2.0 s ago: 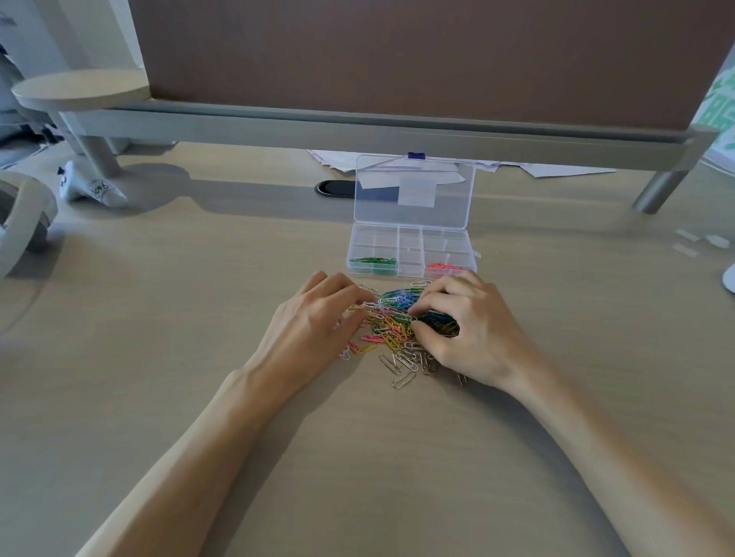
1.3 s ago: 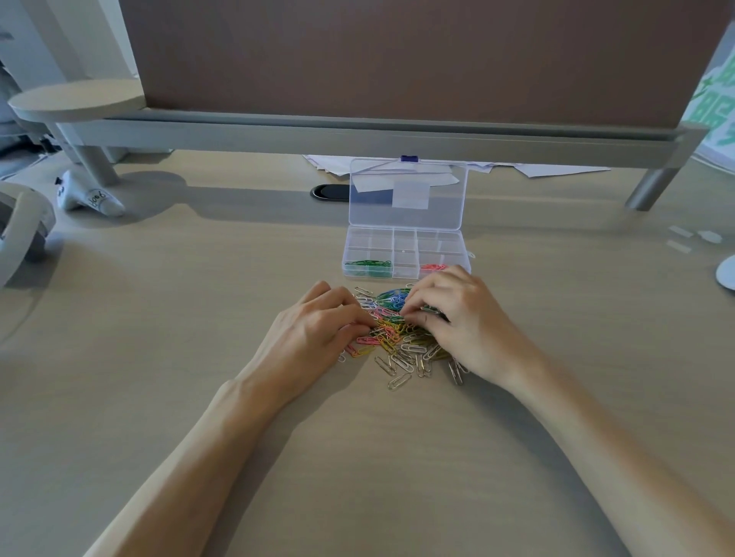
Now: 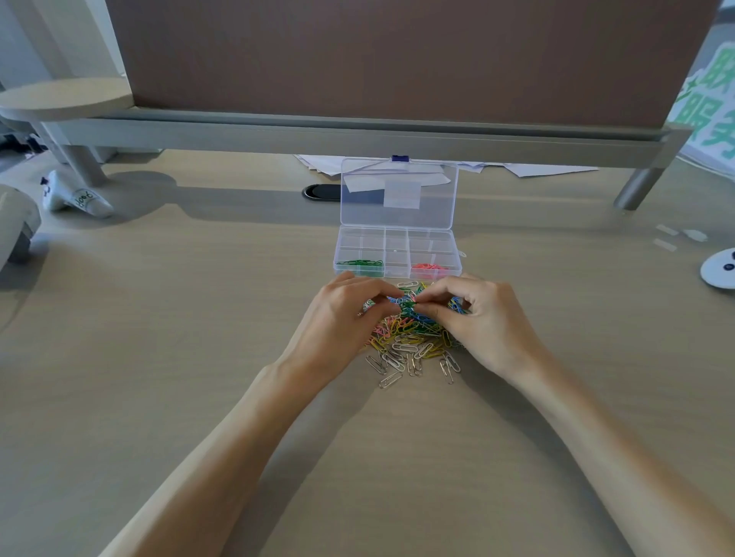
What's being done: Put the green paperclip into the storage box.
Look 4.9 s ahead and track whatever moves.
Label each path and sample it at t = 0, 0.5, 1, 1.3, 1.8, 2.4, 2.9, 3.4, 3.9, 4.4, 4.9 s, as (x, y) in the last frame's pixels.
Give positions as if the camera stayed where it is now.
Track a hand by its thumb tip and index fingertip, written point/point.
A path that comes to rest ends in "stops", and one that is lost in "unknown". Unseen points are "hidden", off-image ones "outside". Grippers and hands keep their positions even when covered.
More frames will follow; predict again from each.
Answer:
green paperclips: (408, 301) (408, 305) (377, 252) (365, 258) hidden hidden hidden hidden hidden hidden hidden
left hand: (394, 304)/(402, 294) (400, 307)/(406, 305) (362, 248)/(367, 248) (349, 246)/(357, 250) (368, 268)/(380, 268) (373, 326)/(382, 315) (366, 320)/(375, 317) (362, 314)/(368, 310) (364, 329)/(373, 326) (375, 323)/(375, 325) (365, 307)/(360, 310)
right hand: (419, 309)/(415, 300) (405, 295)/(402, 293) (428, 282)/(419, 273) (406, 307)/(404, 298) (403, 314)/(403, 306) (427, 309)/(416, 298) (412, 319)/(408, 312) (401, 325)/(399, 326) (421, 301)/(420, 298) (422, 308)/(421, 304) (424, 306)/(424, 304)

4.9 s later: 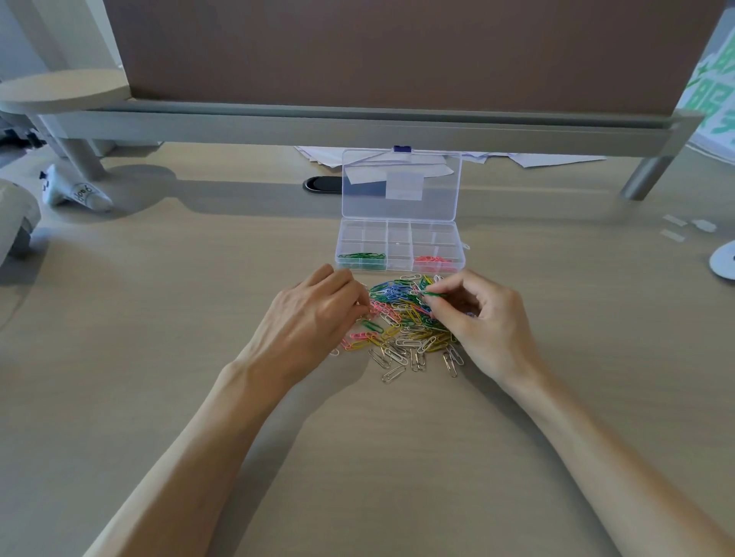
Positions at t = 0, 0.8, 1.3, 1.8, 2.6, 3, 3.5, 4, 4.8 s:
green paperclips: (428, 295) (408, 304) (409, 306) (393, 268) hidden hidden hidden hidden hidden
left hand: (367, 300)/(362, 304) (397, 310)/(397, 301) (400, 307)/(405, 304) (384, 272)/(384, 271) (385, 284)/(393, 277) (398, 295)/(401, 290) (407, 292)/(411, 287) (395, 299)/(395, 292) (384, 296)/(393, 290)
right hand: (428, 299)/(427, 297) (417, 310)/(413, 301) (416, 313)/(408, 291) (425, 303)/(420, 282) (454, 300)/(433, 288) (435, 302)/(428, 299) (448, 313)/(422, 300) (437, 325)/(416, 306) (421, 307)/(408, 296)

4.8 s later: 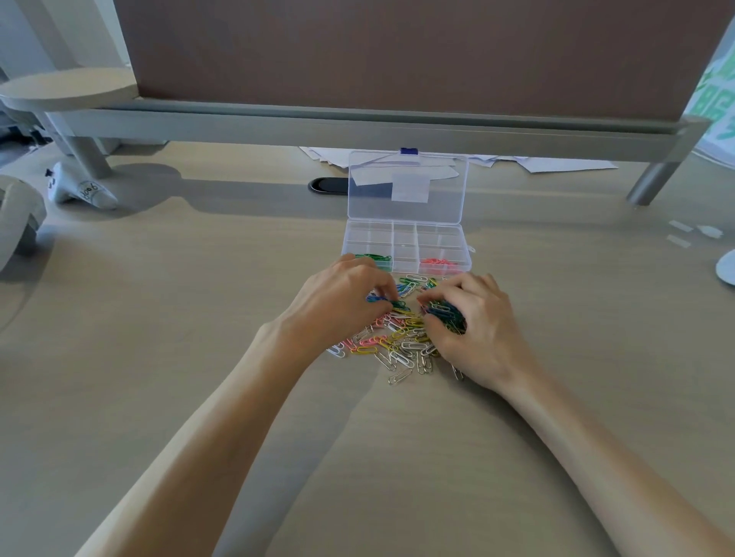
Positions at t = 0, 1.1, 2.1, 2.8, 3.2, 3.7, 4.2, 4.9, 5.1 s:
green paperclip: (400, 304) (381, 283) (380, 244) hidden hidden hidden hidden hidden hidden
green paperclips: hidden hidden hidden hidden hidden (396, 272) (388, 269) (410, 276) (417, 277)
left hand: (390, 298)/(399, 293) (375, 284)/(380, 286) (367, 233)/(374, 234) (379, 273)/(379, 274) (357, 261)/(360, 268) (360, 267)/(366, 271) (378, 266)/(383, 267) (395, 283)/(404, 279) (399, 288)/(405, 287)
right hand: (428, 310)/(415, 299) (399, 299)/(394, 295) (417, 283)/(416, 282) (394, 282)/(398, 274) (402, 279)/(407, 281) (404, 267)/(394, 267) (391, 267)/(387, 270) (415, 277)/(409, 268) (422, 277)/(418, 269)

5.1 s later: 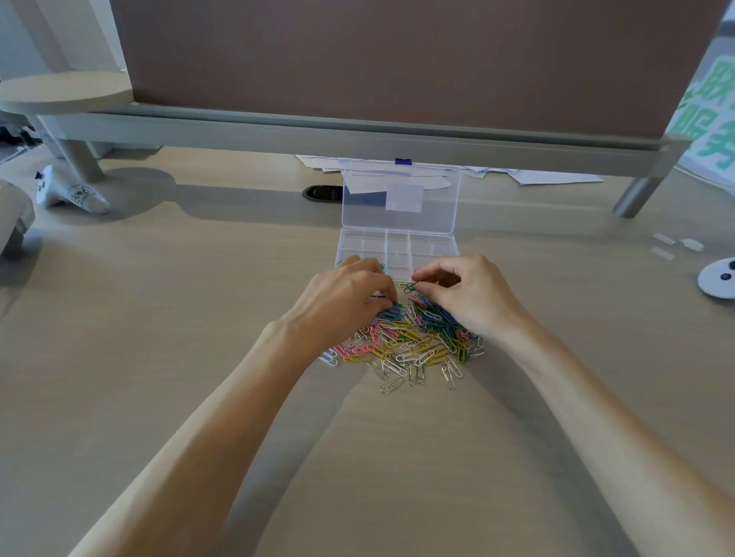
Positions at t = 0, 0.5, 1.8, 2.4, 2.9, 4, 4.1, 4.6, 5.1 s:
left hand: (392, 296)/(398, 296) (388, 291)/(395, 292) (415, 298)/(431, 293) (417, 296)/(422, 285) (409, 300)/(406, 301) (416, 308)/(426, 292) (409, 308)/(415, 297) (406, 299)/(405, 301) (396, 305)/(391, 311)
right hand: (415, 286)/(411, 277) (406, 289)/(404, 282) (446, 318)/(443, 305) (442, 315)/(440, 304) (444, 307)/(443, 307) stops

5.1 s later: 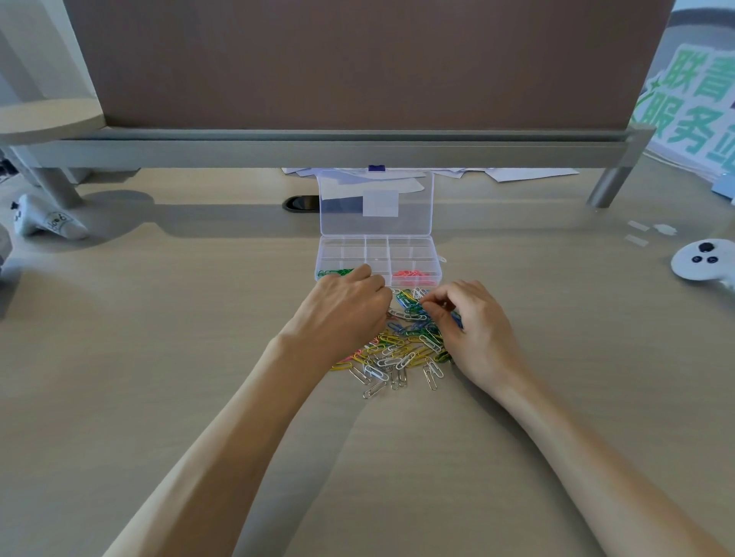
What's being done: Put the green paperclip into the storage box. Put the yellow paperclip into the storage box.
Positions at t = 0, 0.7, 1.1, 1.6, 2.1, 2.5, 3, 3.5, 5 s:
green paperclips: (416, 303) (416, 303) (421, 301) (417, 298) (349, 266) hidden hidden hidden hidden
pink paperclip: hidden hidden hidden hidden hidden hidden hidden (385, 306) (406, 311)
left hand: (377, 310)/(372, 316) (395, 289)/(392, 294) (405, 298)/(417, 302) (409, 300)/(415, 299) (337, 258)/(342, 251) (352, 293)/(370, 289) (364, 295)/(366, 296) (363, 316)/(371, 306) (345, 344)/(338, 350)
right hand: (426, 304)/(424, 304) (426, 303)/(423, 303) (429, 300)/(426, 301) (430, 297)/(425, 295) (443, 289)/(437, 295) (410, 309)/(410, 304) (391, 305)/(399, 307) (390, 307)/(391, 305) (411, 314)/(411, 312)

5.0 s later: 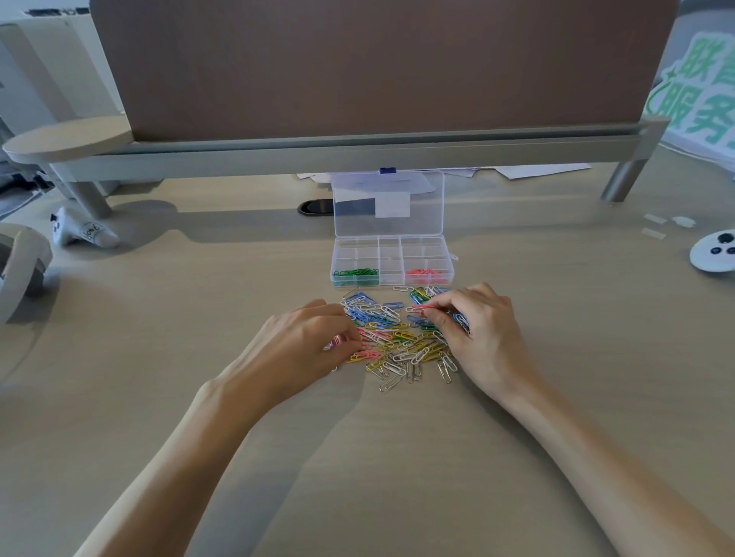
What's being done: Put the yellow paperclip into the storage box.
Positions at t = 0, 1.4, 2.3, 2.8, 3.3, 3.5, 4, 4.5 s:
pink paperclip: (419, 308) (420, 304) (437, 263) hidden hidden hidden hidden hidden
pink paperclips: (361, 342) (389, 293) (410, 257) hidden hidden hidden hidden hidden
left hand: (361, 340)/(354, 346) (387, 287)/(392, 292) (410, 240)/(414, 244) (361, 298)/(367, 298) (320, 308)/(327, 316) (330, 310)/(339, 312) (324, 331)/(335, 332) (332, 330)/(343, 326)
right hand: (425, 310)/(424, 309) (426, 305)/(420, 299) (450, 259)/(435, 255) (486, 319)/(475, 319) (456, 333)/(443, 325) (437, 331)/(427, 322) (441, 323)/(433, 325) (434, 322)/(433, 326)

